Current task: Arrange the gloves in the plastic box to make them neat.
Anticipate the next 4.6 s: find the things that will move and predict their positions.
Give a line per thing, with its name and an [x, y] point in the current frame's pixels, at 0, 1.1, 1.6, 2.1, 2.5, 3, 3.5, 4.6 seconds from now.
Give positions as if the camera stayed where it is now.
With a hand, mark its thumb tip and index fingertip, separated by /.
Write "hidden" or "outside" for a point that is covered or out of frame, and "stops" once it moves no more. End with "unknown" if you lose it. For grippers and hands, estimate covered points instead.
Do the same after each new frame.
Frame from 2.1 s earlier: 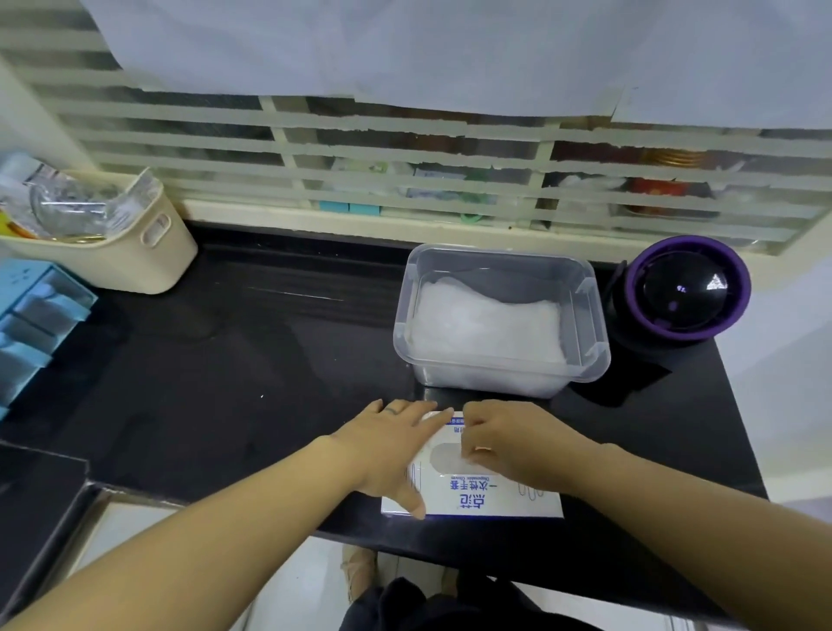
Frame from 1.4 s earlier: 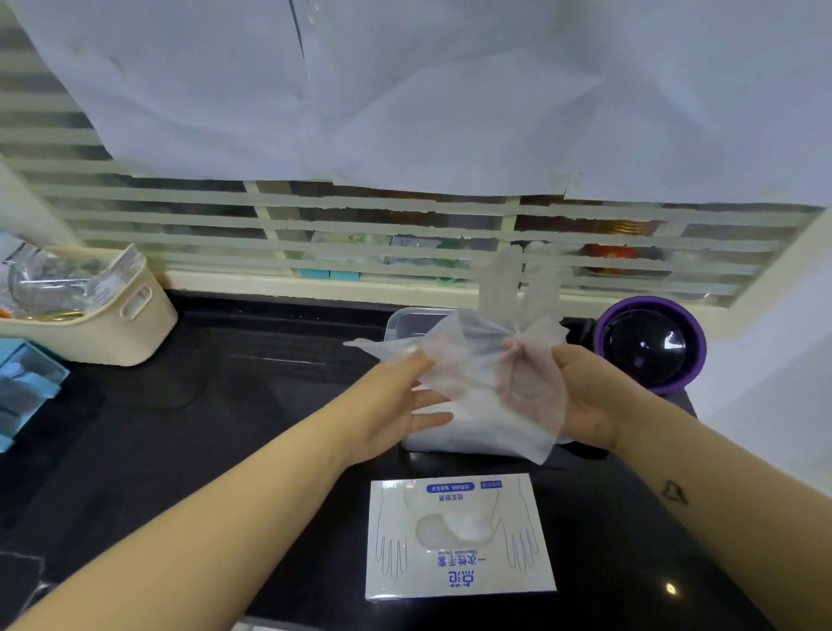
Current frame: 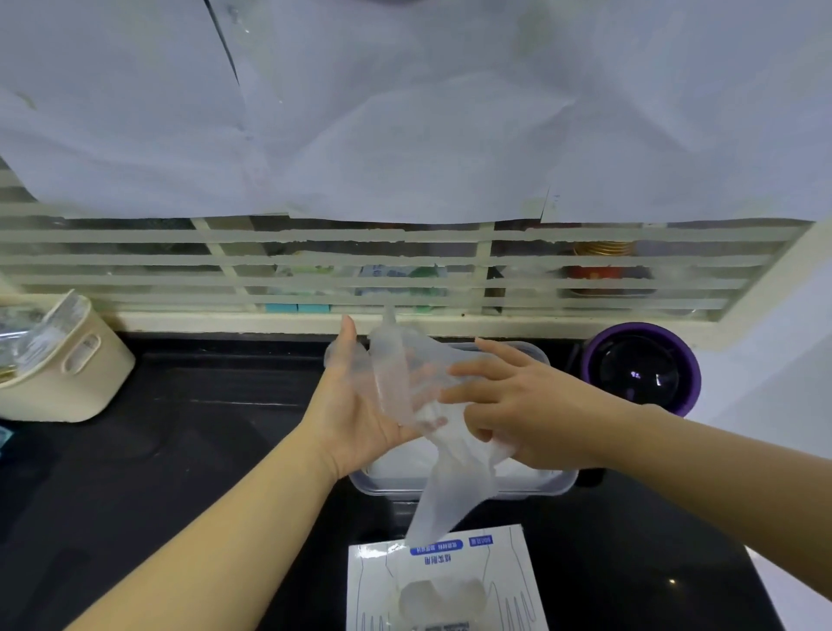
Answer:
clear disposable plastic glove: [435, 416] [444, 426] [453, 419] [441, 426] [441, 426] [441, 426] hidden hidden
clear disposable plastic glove: hidden hidden hidden hidden hidden outside outside [435, 383]
left hand: [347, 320]/[432, 344] [409, 444]/[401, 435] [439, 446]/[444, 434] [419, 517]/[436, 514] outside/[405, 533] outside/[410, 537] [437, 561]/[429, 499] [382, 322]/[402, 353]
right hand: [502, 444]/[492, 441] [474, 465]/[465, 399] [452, 452]/[466, 412] [455, 585]/[430, 567] [440, 587]/[409, 586] [444, 542]/[449, 556] [490, 420]/[479, 455] [468, 337]/[453, 322]

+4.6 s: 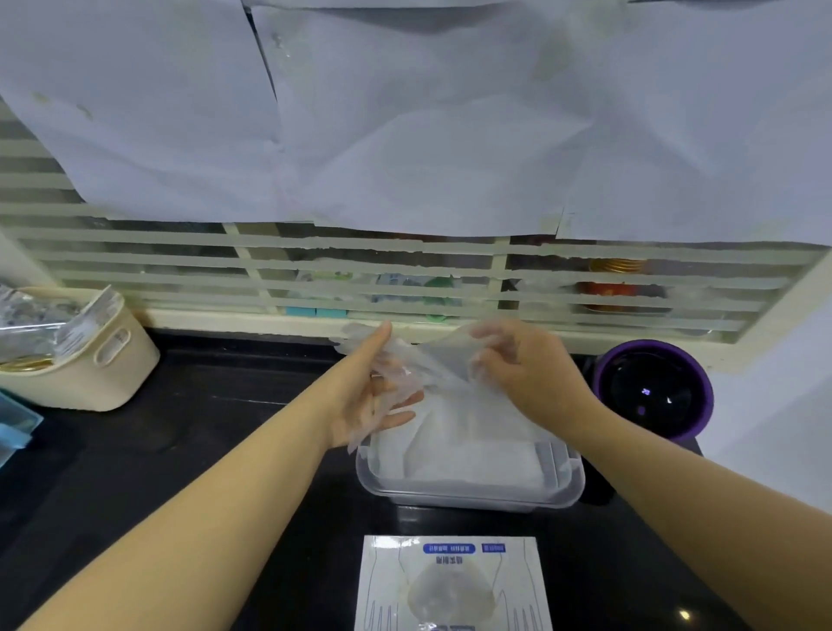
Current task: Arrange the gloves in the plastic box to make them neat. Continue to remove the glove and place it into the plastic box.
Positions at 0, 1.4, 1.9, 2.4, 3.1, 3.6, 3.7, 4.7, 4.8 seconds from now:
clear disposable plastic glove: [449, 384] [462, 409] [460, 407] [455, 416] [420, 506] [420, 506] [420, 506] hidden hidden
clear disposable plastic glove: hidden hidden hidden hidden hidden [470, 559] [477, 524] [474, 373] [477, 379]
left hand: [398, 328]/[416, 359] [464, 458]/[466, 438] [450, 440]/[456, 409] [442, 437]/[459, 401] [435, 580]/[440, 541] [431, 598]/[437, 563] [455, 591]/[441, 556] [472, 315]/[462, 343] [469, 309]/[448, 342]
right hand: [481, 346]/[467, 331] [483, 427]/[473, 413] [471, 452]/[465, 426] [453, 480]/[460, 412] [441, 590]/[444, 573] [455, 467]/[454, 484] [469, 430]/[467, 451] [508, 326]/[505, 344] [516, 325]/[509, 343]

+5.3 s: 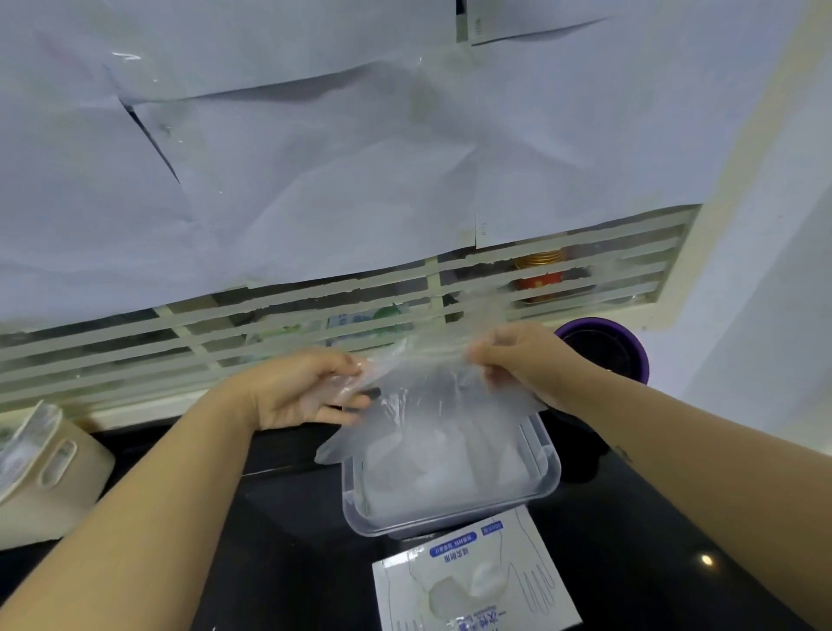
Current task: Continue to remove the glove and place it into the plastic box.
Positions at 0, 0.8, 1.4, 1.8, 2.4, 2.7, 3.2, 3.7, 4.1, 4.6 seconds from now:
white cardboard glove box: [471, 584] [471, 584] [471, 584] [471, 584] [471, 584] [471, 584] [480, 599] stops
clear disposable plastic glove: [435, 397] [435, 425] [448, 430] [446, 447] [440, 453] [440, 453] [440, 453] hidden hidden hidden
clear disposable plastic glove: hidden hidden hidden hidden hidden hidden hidden [425, 523] [424, 472] [428, 484]
left hand: [367, 372]/[380, 373] [388, 354]/[399, 359] [443, 459]/[454, 421] [439, 456]/[454, 429] [424, 424]/[442, 399] [438, 528]/[457, 525] outside/[436, 555] outside/[437, 561] [415, 470]/[438, 460] [382, 422]/[403, 424]
right hand: [466, 350]/[482, 371] [462, 375]/[464, 387] [463, 404]/[464, 373] [455, 479]/[444, 415] [450, 475]/[439, 464] [490, 577]/[451, 577] [479, 581]/[478, 589] [460, 455]/[458, 480] [465, 494]/[444, 511] [459, 485]/[440, 508]

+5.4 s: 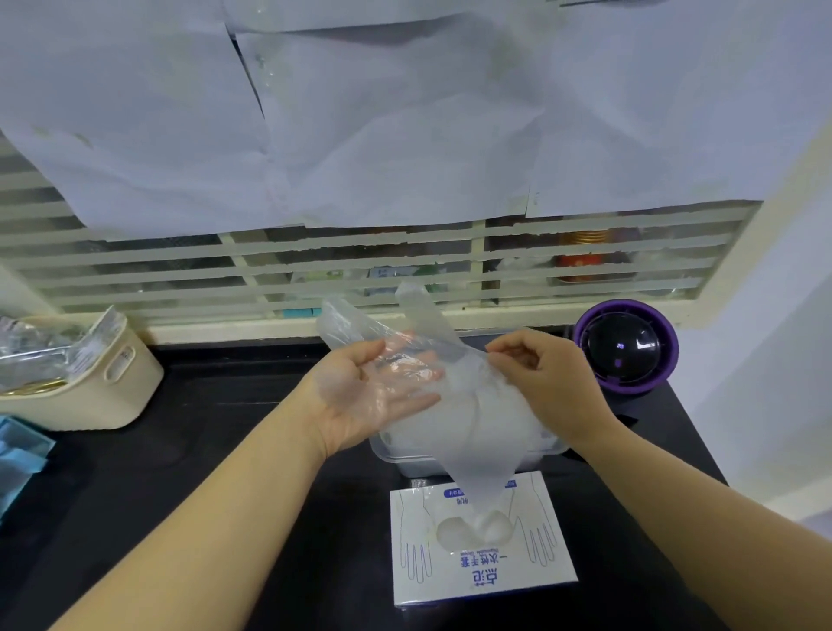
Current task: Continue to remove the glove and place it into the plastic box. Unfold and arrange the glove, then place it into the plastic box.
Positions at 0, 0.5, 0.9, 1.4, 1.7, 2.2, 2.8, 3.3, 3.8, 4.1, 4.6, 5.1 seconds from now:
clear disposable plastic glove: [452, 397] [470, 356] [447, 321] [457, 334] [453, 363] [463, 390] [462, 398] [465, 409] [456, 409] stops
left hand: [387, 345]/[421, 347] [322, 279]/[330, 269] [423, 284]/[471, 306] [437, 316]/[445, 311] [398, 340]/[407, 338] [442, 394]/[452, 360] [457, 422]/[462, 393] [447, 397]/[442, 390] [455, 478]/[449, 486] [445, 571]/[456, 490] stops
right hand: [489, 354]/[482, 348] [520, 289]/[514, 283] [459, 323]/[454, 316] [512, 307]/[479, 322] [492, 346]/[530, 296] [497, 377]/[495, 333] [468, 434]/[461, 383] [477, 430]/[476, 395] [489, 515]/[461, 518] [475, 523]/[458, 518] [487, 525]/[487, 526] [470, 483]/[461, 472]

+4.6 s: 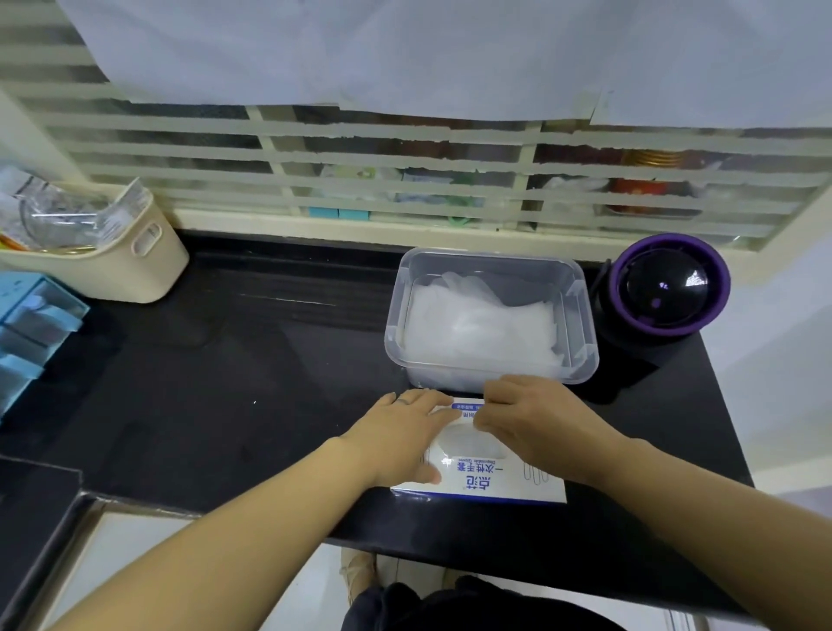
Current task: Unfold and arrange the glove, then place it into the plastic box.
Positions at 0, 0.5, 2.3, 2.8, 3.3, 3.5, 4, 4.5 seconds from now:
clear disposable plastic glove: [468, 440] [480, 429] [554, 274] [559, 249] [510, 260] [530, 245] [507, 251] [524, 246]
clear disposable plastic glove: hidden hidden [483, 389] [443, 324] [467, 339] [461, 327] [463, 336] [471, 303]
left hand: [443, 469]/[464, 400] [443, 467]/[466, 401] [480, 317]/[472, 330] [466, 252]/[468, 229] [504, 244]/[517, 231] [505, 243]/[507, 219] [500, 213]/[511, 198] [507, 174]/[517, 207]
right hand: [487, 434]/[488, 434] [479, 390]/[471, 380] [558, 233]/[591, 256] unknown

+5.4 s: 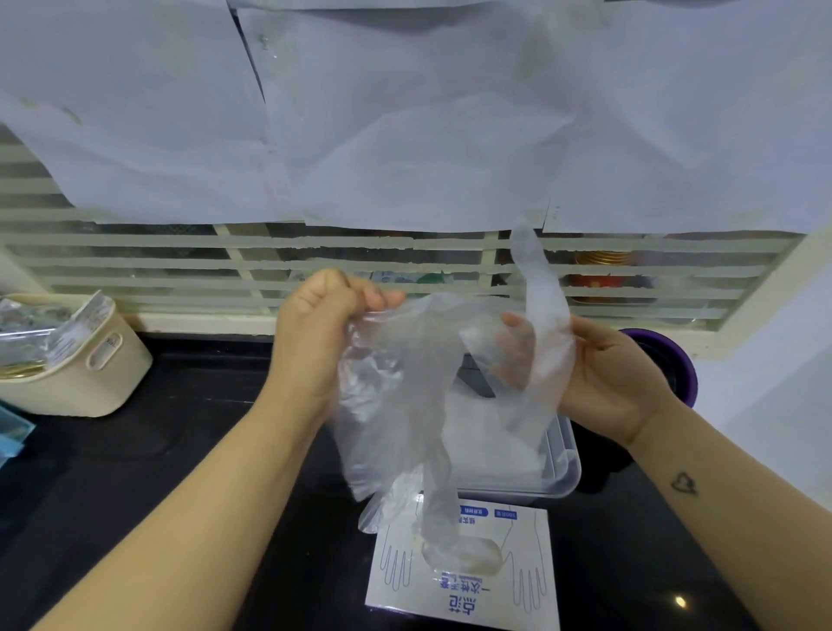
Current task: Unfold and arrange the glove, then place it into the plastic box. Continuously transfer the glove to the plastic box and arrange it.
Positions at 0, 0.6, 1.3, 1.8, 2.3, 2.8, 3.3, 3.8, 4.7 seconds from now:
clear disposable plastic glove: [533, 345] [523, 361] [470, 351] [455, 362] [464, 395] [455, 407] [480, 438] stops
clear disposable plastic glove: [403, 384] [394, 483] [422, 426] [339, 394] [328, 407] [358, 424] [392, 407] [441, 338] [453, 352]
left hand: [369, 300]/[367, 311] [481, 318]/[513, 373] [437, 311]/[450, 325] [358, 254]/[359, 281] [444, 410]/[447, 389] [462, 453]/[460, 434] [437, 299]/[449, 292] [471, 273]/[458, 229] [469, 286]/[464, 299]
right hand: [549, 321]/[503, 318] [497, 314]/[460, 343] [484, 419]/[497, 324] [475, 372]/[455, 383] [490, 402]/[483, 410] [464, 400]/[449, 375] [444, 391]/[443, 358] [458, 300]/[461, 303] [483, 322]/[479, 312]

